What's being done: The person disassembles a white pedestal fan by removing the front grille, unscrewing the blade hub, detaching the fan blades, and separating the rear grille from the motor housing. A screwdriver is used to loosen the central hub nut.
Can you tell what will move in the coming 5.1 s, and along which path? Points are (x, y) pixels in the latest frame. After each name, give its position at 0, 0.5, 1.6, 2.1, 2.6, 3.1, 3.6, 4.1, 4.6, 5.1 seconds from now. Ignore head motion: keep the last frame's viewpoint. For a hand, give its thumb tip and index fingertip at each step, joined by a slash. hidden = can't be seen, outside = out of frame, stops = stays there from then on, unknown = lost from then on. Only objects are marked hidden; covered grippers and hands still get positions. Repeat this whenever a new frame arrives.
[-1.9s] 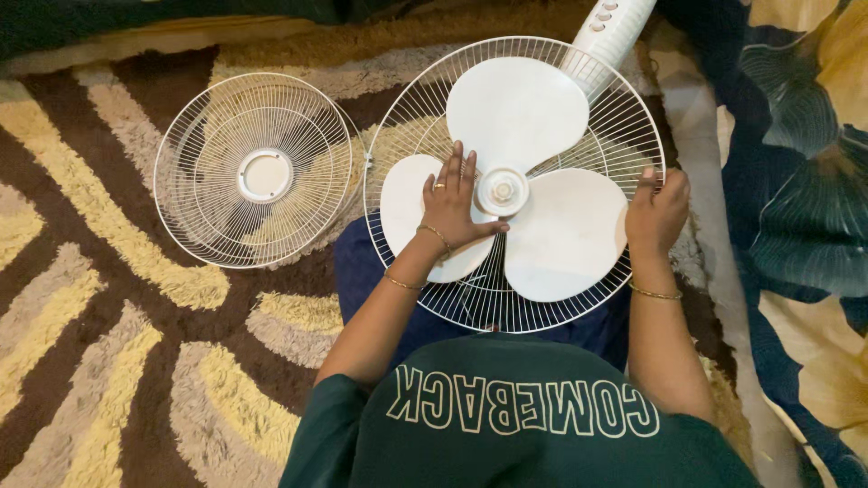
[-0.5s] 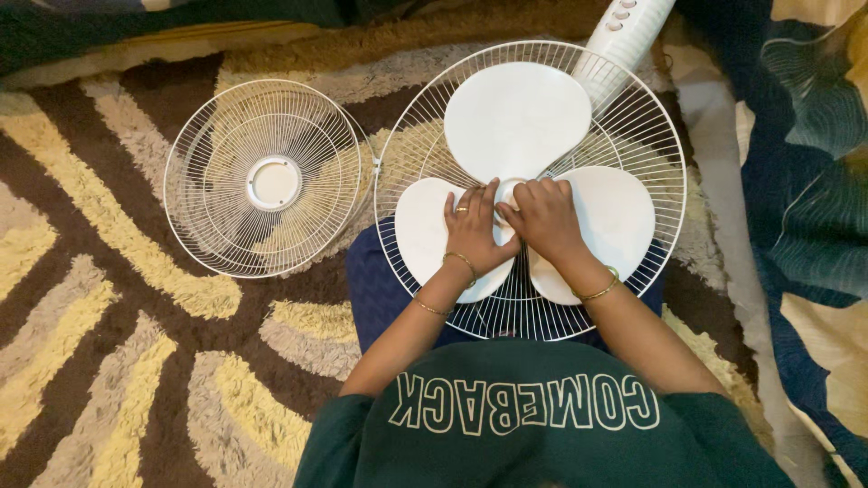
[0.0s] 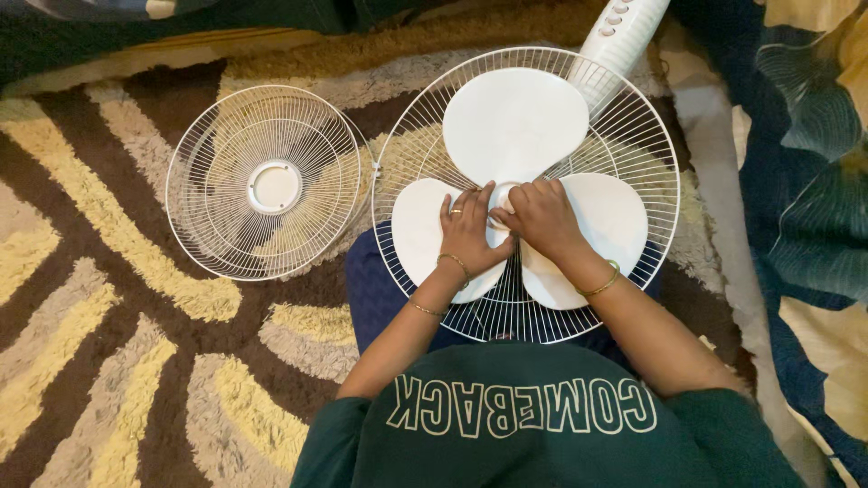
white three-blade fan propeller: (511, 202) (513, 198) (514, 201) (523, 173) (525, 179) (525, 177) (523, 179) (523, 172) stops
small white hub nut: (510, 199) (510, 193) hidden (519, 167) (522, 172) (521, 172) (521, 171) (521, 163) stops
left hand: (513, 243)/(490, 184) (531, 245)/(488, 188) (532, 244)/(483, 186) (556, 289)/(527, 234) (526, 248)/(533, 228) (527, 296)/(509, 244) (488, 163)/(474, 126) (513, 172)/(479, 158) (508, 162)/(486, 112) (534, 214)/(514, 215)
right hand: (495, 213)/(518, 209) (496, 193)/(518, 195) (500, 194)/(517, 196) (517, 159)/(535, 162) (520, 159)/(538, 162) (522, 161)/(538, 159) (521, 161)/(536, 157) (514, 164)/(531, 157) stops

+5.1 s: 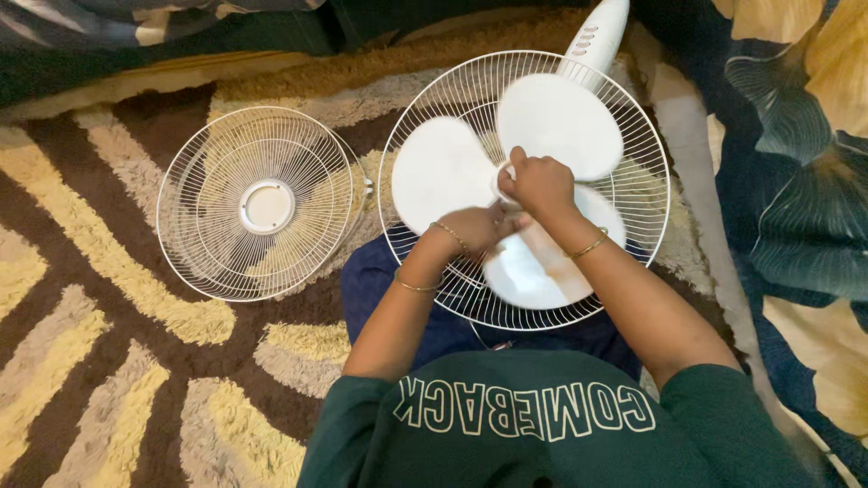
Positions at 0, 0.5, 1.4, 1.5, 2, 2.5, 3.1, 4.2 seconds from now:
left hand: (531, 220)/(511, 223) (488, 170)/(457, 128) (500, 166)/(477, 126) (502, 168)/(486, 128) (510, 175)/(478, 167) (532, 190)/(522, 176) (526, 218)/(507, 230) (521, 217)/(506, 206)
right hand: (508, 173)/(524, 165) (509, 171)/(525, 164) (507, 168)/(528, 165) (508, 168)/(527, 165) (514, 166)/(525, 163) (516, 170)/(526, 162) (514, 157)/(526, 156) (514, 166)/(527, 163)

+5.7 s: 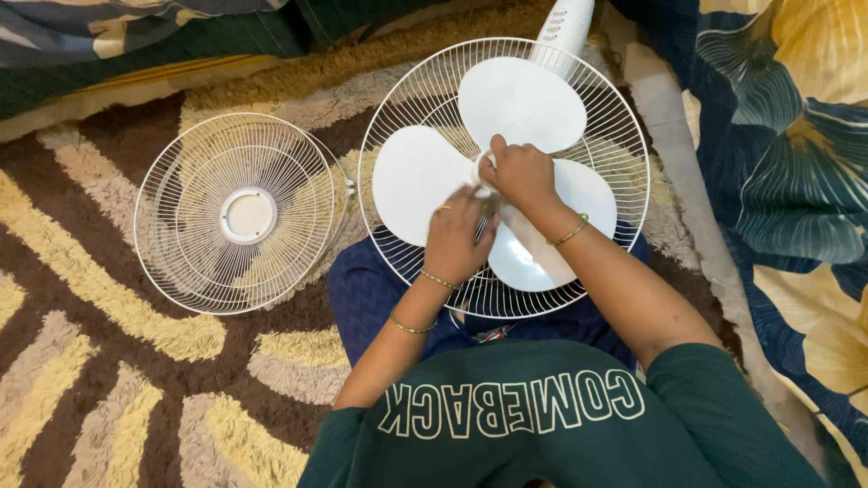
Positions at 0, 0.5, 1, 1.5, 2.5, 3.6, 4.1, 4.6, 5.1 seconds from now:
small white hub nut: (491, 164) (491, 165) (490, 165) (489, 163) (488, 164) (501, 170) (530, 158) (466, 214) (472, 219)
left hand: (496, 223)/(489, 200) (530, 274)/(534, 238) (472, 207)/(442, 175) (523, 274)/(524, 264) (554, 322)/(567, 296) (467, 236)/(447, 201) (464, 234)/(446, 197) (452, 236)/(445, 207) (458, 233)/(461, 227)
right hand: (488, 157)/(503, 154) (487, 159)/(503, 156) (486, 161)/(501, 157) (485, 157)/(500, 154) (486, 158)/(501, 154) (491, 177)/(515, 166) (532, 155)/(530, 154) (473, 221)/(463, 203) (483, 219)/(473, 213)

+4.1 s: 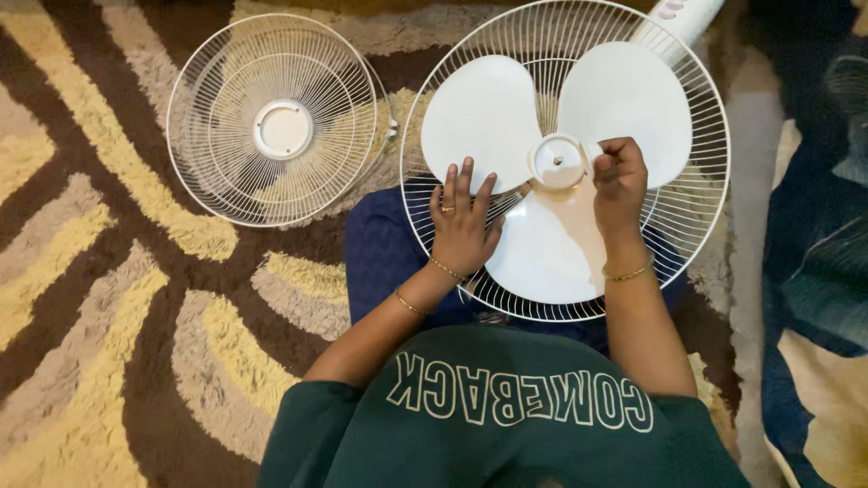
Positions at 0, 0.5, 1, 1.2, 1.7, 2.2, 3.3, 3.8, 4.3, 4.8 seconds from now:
white three-blade fan propeller: (557, 163) (552, 154) (552, 154) (552, 154) (552, 154) (552, 154) (574, 179) (555, 196) (571, 181) (583, 136)
small white hub nut: (593, 155) (504, 197) (509, 203) (467, 188) (337, 156) (348, 167) stops
white fan body with rear grille: (566, 161) (566, 161) (566, 161) (566, 161) (566, 161) (566, 161) (569, 180) (552, 194) (566, 192) (564, 170)
left hand: (499, 219)/(493, 175) (488, 219)/(489, 187) (495, 218)/(500, 214) (457, 204)/(458, 199) (335, 165)/(331, 160) (350, 167)/(338, 160) (442, 222)/(431, 166) (427, 232)/(411, 183) (434, 240)/(398, 192) (423, 219)/(415, 184)
right hand: (598, 154)/(596, 152) (514, 209)/(508, 187) (523, 209)/(515, 199) (528, 217)/(523, 211) (532, 226)/(531, 225) (526, 221)/(523, 220) (640, 226)/(691, 198) (633, 229)/(704, 188) (638, 236)/(700, 198) (703, 141)/(747, 126)

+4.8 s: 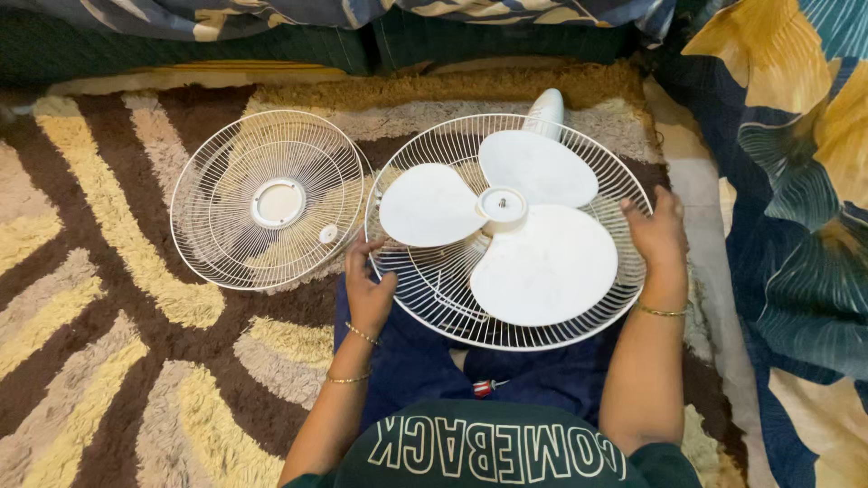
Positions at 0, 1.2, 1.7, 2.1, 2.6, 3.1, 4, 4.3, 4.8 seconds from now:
white three-blade fan propeller: (502, 206) (502, 206) (502, 206) (502, 206) (502, 206) (497, 181) stops
white fan body with rear grille: (509, 228) (506, 210) (507, 208) (505, 201) (501, 194) (502, 192) stops
left hand: (388, 275)/(380, 244) (410, 293)/(389, 257) (408, 287)/(389, 252) (399, 270)/(374, 240) (390, 267)/(383, 225) (403, 256)/(413, 246) (441, 204)/(455, 219) (434, 207)/(440, 213) (439, 219)/(453, 227)
right hand: (624, 202)/(657, 189) (627, 197)/(628, 181) (627, 203)/(630, 187) (624, 199)/(629, 189) (628, 188)/(636, 174) (609, 183)/(600, 202) (589, 195)/(591, 200) stops

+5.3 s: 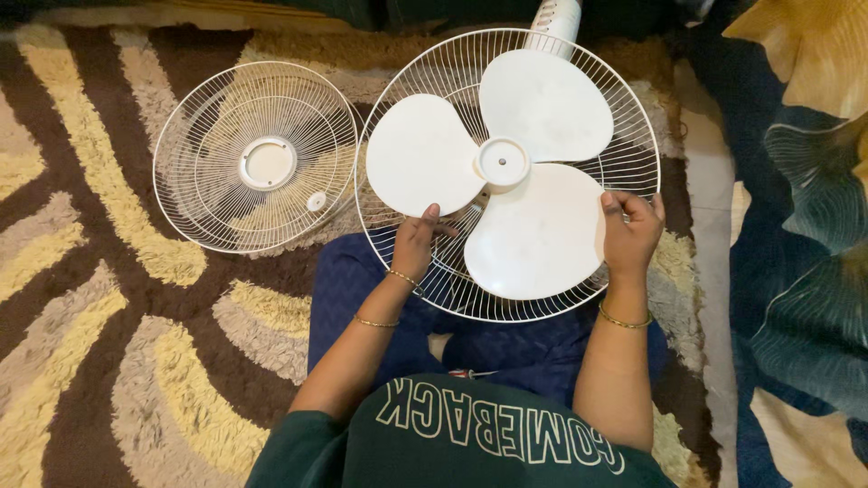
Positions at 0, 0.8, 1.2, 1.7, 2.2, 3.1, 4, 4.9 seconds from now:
left hand: (435, 205)/(452, 215) (433, 191)/(447, 192) (424, 187)/(438, 184) (459, 199)/(461, 193) (462, 226)/(458, 197) (441, 245)/(448, 198) (446, 228)/(431, 190) (442, 193)/(438, 174)
right hand: (604, 195)/(605, 201) (637, 186)/(603, 181) (602, 209)/(603, 178) (606, 198)/(595, 194) (571, 213)/(566, 211) (575, 219)/(570, 207) (626, 189)/(630, 167) (620, 184)/(612, 168)

